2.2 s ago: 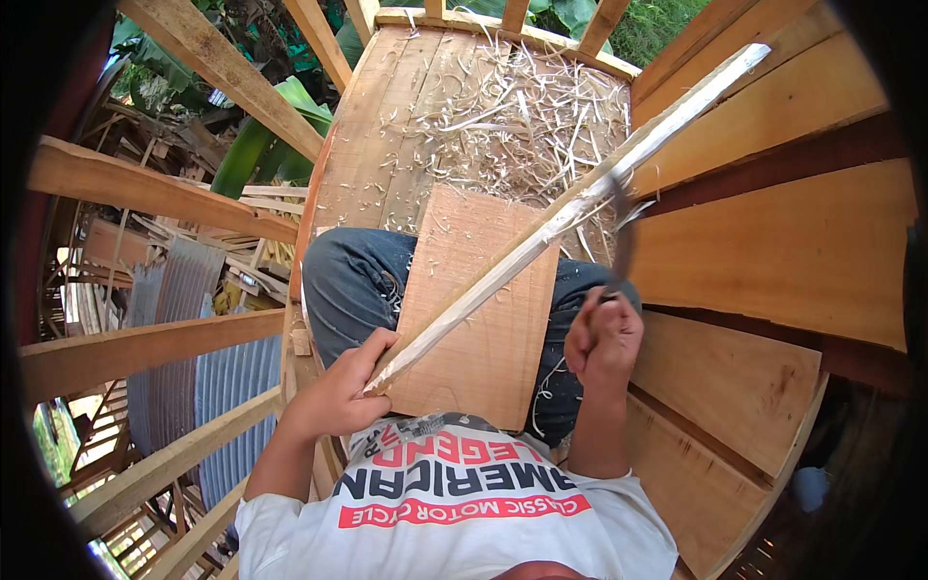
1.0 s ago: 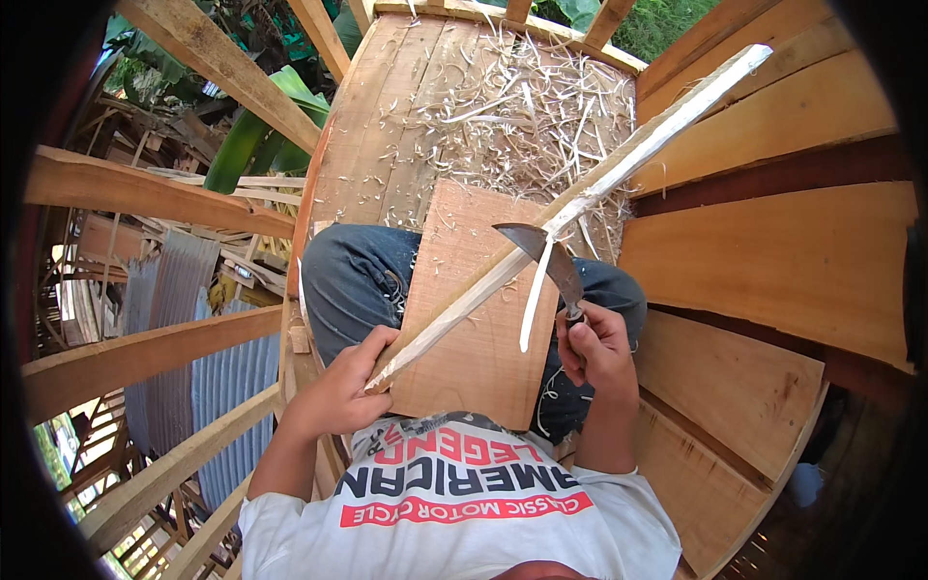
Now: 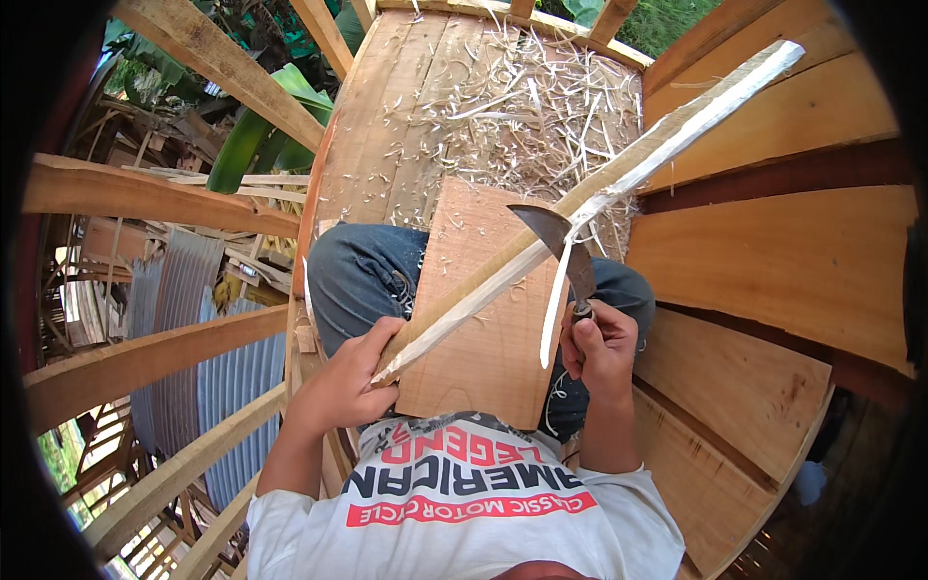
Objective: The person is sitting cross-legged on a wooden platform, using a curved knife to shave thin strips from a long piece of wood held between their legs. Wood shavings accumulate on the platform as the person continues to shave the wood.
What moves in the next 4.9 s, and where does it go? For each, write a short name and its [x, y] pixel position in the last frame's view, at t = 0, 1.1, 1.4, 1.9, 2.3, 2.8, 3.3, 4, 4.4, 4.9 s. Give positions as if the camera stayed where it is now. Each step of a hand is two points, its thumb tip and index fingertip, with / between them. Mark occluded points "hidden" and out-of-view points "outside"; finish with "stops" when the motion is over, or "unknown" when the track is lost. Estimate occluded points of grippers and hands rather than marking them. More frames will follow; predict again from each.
long wooden stick: [580, 207] [581, 208] [583, 217] [585, 216] [591, 222] [551, 198] [566, 207] [555, 220] stops
curved knife: [570, 249] [558, 251] [566, 253] [569, 252] [577, 247] [585, 226] [584, 225] [569, 229] [530, 272] [540, 252]
left hand: [388, 386]/[408, 332] [389, 404]/[411, 352] [388, 409]/[414, 361] [385, 400]/[406, 348] [390, 406]/[416, 359] [386, 392]/[409, 349] [385, 394]/[405, 346] [382, 400]/[407, 360] [382, 402]/[406, 363] [385, 407]/[410, 368]
right hand: [573, 320]/[561, 323] [555, 326]/[556, 319] [551, 325]/[560, 313] [577, 328]/[561, 331] [559, 316]/[573, 301] [573, 299]/[573, 298] [589, 288]/[579, 298] [580, 287]/[580, 282] [561, 311]/[558, 310] [556, 301]/[564, 300]

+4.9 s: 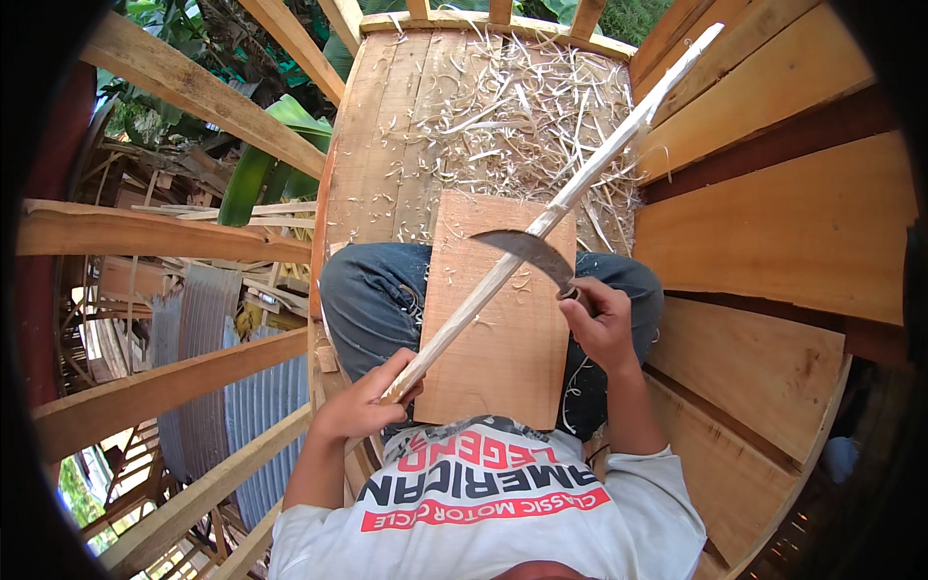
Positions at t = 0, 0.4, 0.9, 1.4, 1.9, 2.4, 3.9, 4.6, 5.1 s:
long wooden stick: [552, 213] [545, 198] [555, 205] [567, 221] [589, 237] [565, 229] [531, 212] [559, 234] [532, 228]
curved knife: [538, 252] [596, 242] [503, 314] [530, 308] [616, 236] [591, 230] [517, 310] [600, 239] [517, 311]
left hand: [400, 416]/[422, 376] [412, 397]/[431, 348] [434, 400]/[457, 349] [427, 415]/[451, 366] [439, 432]/[461, 393] [426, 429]/[450, 387] [434, 391]/[416, 339] [442, 411]/[425, 364] [440, 393]/[415, 344]
right hand: [559, 299]/[567, 297] [574, 294]/[571, 295] [510, 337]/[536, 342] [538, 320]/[589, 320] [612, 256]/[643, 275] [573, 268]/[602, 285] [517, 325]/[562, 327] [596, 264]/[621, 285] [521, 329]/[565, 334]

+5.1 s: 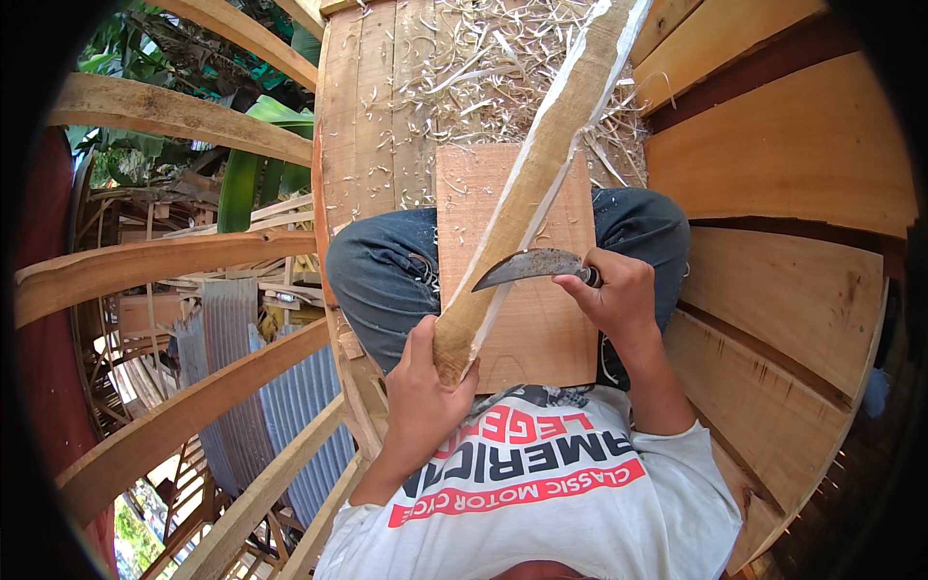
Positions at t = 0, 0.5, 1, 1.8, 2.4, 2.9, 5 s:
long wooden stick: [541, 171] [568, 182] [555, 176] [554, 167] [558, 174] [560, 167] [512, 197]
curved knife: [539, 262] [608, 196] [593, 184] [625, 159] [541, 256] [545, 246] [519, 257]
left hand: [472, 362]/[437, 315] [482, 380]/[449, 331] [476, 376]/[442, 329] [472, 365]/[443, 323] [461, 365]/[435, 321] [464, 361]/[437, 313] [462, 358]/[428, 356]
right hand: [547, 281]/[594, 280] [605, 217]/[645, 237] [589, 218]/[626, 229] [604, 204]/[618, 222] [565, 243]/[591, 249] [563, 240]/[583, 250] [535, 268]/[585, 274]

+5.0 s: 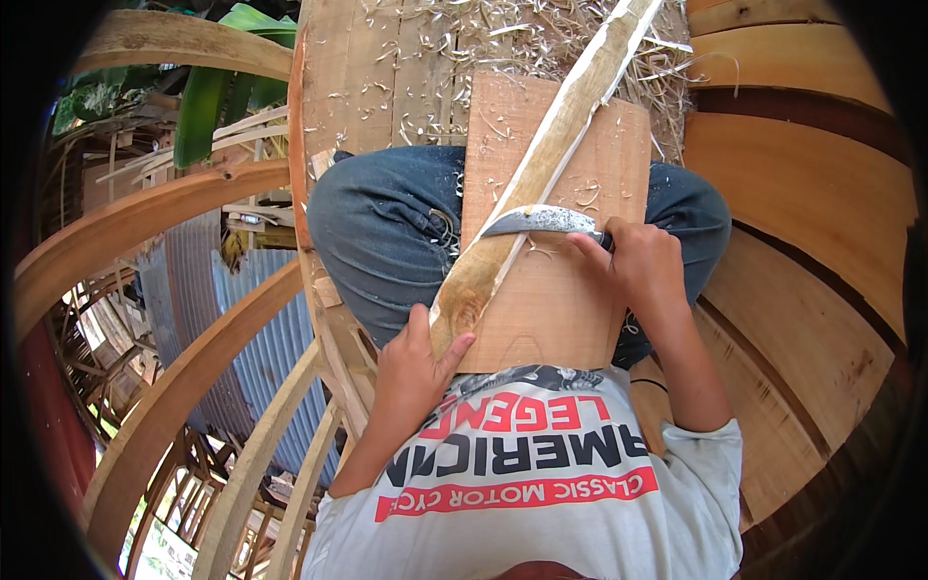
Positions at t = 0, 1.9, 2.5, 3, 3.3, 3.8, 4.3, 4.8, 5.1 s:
long wooden stick: [552, 148] [513, 168] [511, 165] [514, 168] [528, 171] [535, 172] [529, 179] [533, 177] [529, 189]
curved knife: [548, 219] [566, 156] [582, 137] [536, 227] [513, 229] [627, 141] [532, 201] [615, 144] [527, 193]
left hand: [473, 335]/[429, 325] [461, 330]/[436, 317] [469, 327]/[433, 319] [456, 342]/[432, 329] [468, 343]/[431, 336] [466, 350]/[433, 344] stops
right hand: [569, 239]/[617, 251] [586, 176]/[636, 198] [598, 165]/[641, 196] [561, 257]/[595, 261] [544, 254]/[587, 259] [627, 181]/[656, 214] [554, 219]/[607, 230] [635, 183]/[668, 212] [556, 211]/[605, 227]

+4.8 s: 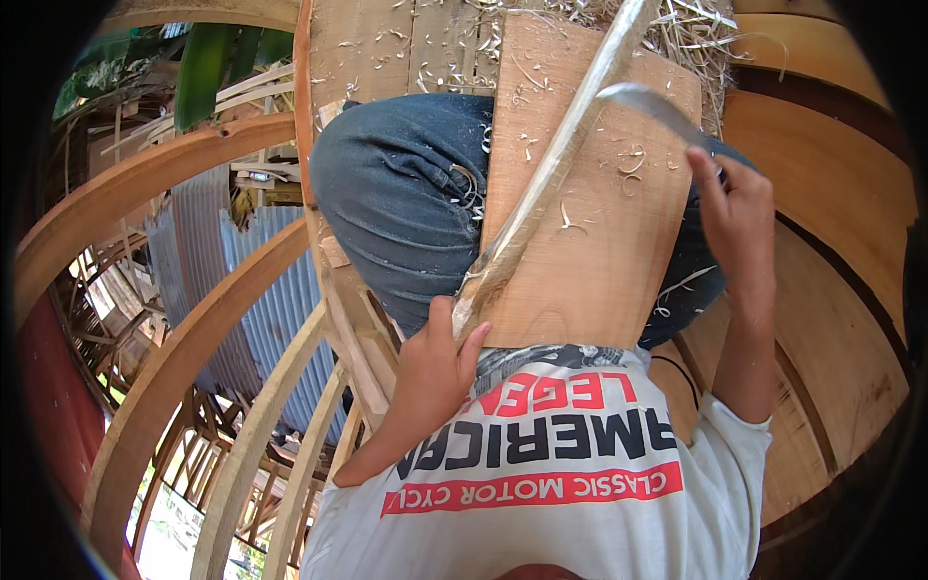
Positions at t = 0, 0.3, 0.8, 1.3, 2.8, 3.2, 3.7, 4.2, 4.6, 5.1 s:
long wooden stick: [568, 136] [563, 149] [547, 153] [545, 151] [558, 129] [565, 130] [566, 128] [584, 131] [580, 137] [576, 139]
curved knife: [661, 110] [562, 153] [544, 193] [582, 123] [680, 37] [548, 168] [651, 25] [613, 165] [568, 231] [582, 202]
left hand: [484, 326]/[455, 314] [484, 326]/[454, 311] [482, 324]/[453, 305] [482, 323]/[460, 298] [481, 327]/[449, 312] [476, 334]/[446, 315] [485, 339]/[449, 324] [471, 339]/[448, 311] [458, 347]/[447, 313] [460, 350]/[451, 309]
right hand: [682, 155]/[711, 191] [594, 176]/[644, 198] [570, 221]/[626, 232] [607, 142]/[662, 170] [670, 75]/[701, 116] [584, 193]/[633, 209] [683, 59]/[711, 97] [637, 200]/[662, 221] [595, 266]/[625, 269] [608, 231]/[649, 247]

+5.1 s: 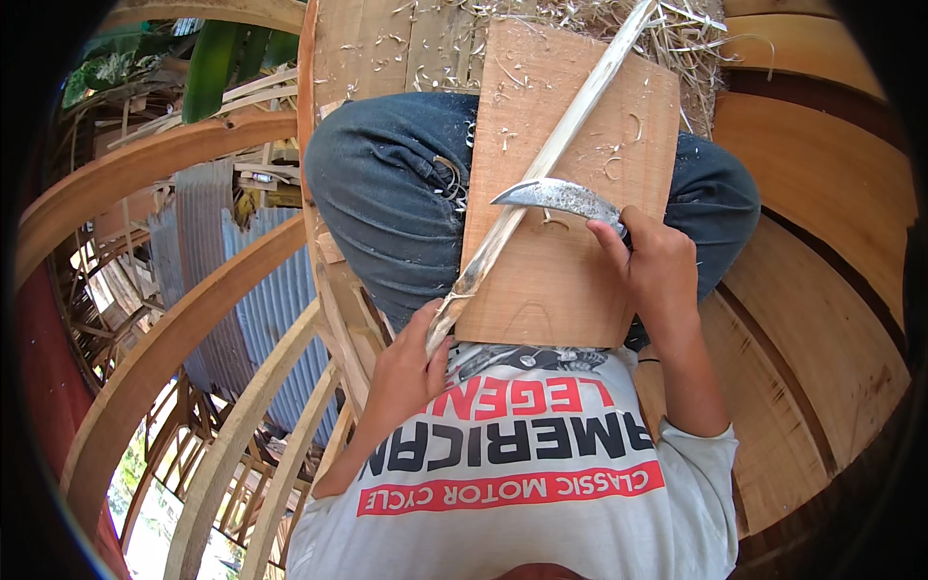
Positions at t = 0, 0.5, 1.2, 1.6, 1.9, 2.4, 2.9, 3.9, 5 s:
long wooden stick: [560, 138] [568, 137] [566, 147] [555, 153] [563, 150] [554, 154] [562, 153] [553, 160] [554, 132]
curved knife: [564, 197] [565, 210] [693, 96] [554, 186] [688, 73] [565, 166] [628, 138] [541, 191] [563, 192]
left hand: [445, 343]/[436, 301] [445, 346]/[438, 304] [447, 347]/[441, 307] [451, 342]/[442, 305] [453, 345]/[443, 309] [453, 343]/[442, 311] [457, 345]/[442, 320] [458, 341]/[443, 325] [451, 341]/[432, 326]
right hand: [589, 224]/[632, 242] [603, 223]/[642, 239] [690, 137]/[709, 165] [578, 213]/[626, 226] [684, 110]/[705, 143] [588, 196]/[635, 212] [644, 175]/[680, 203] [566, 208]/[617, 213] [602, 233]/[612, 218]

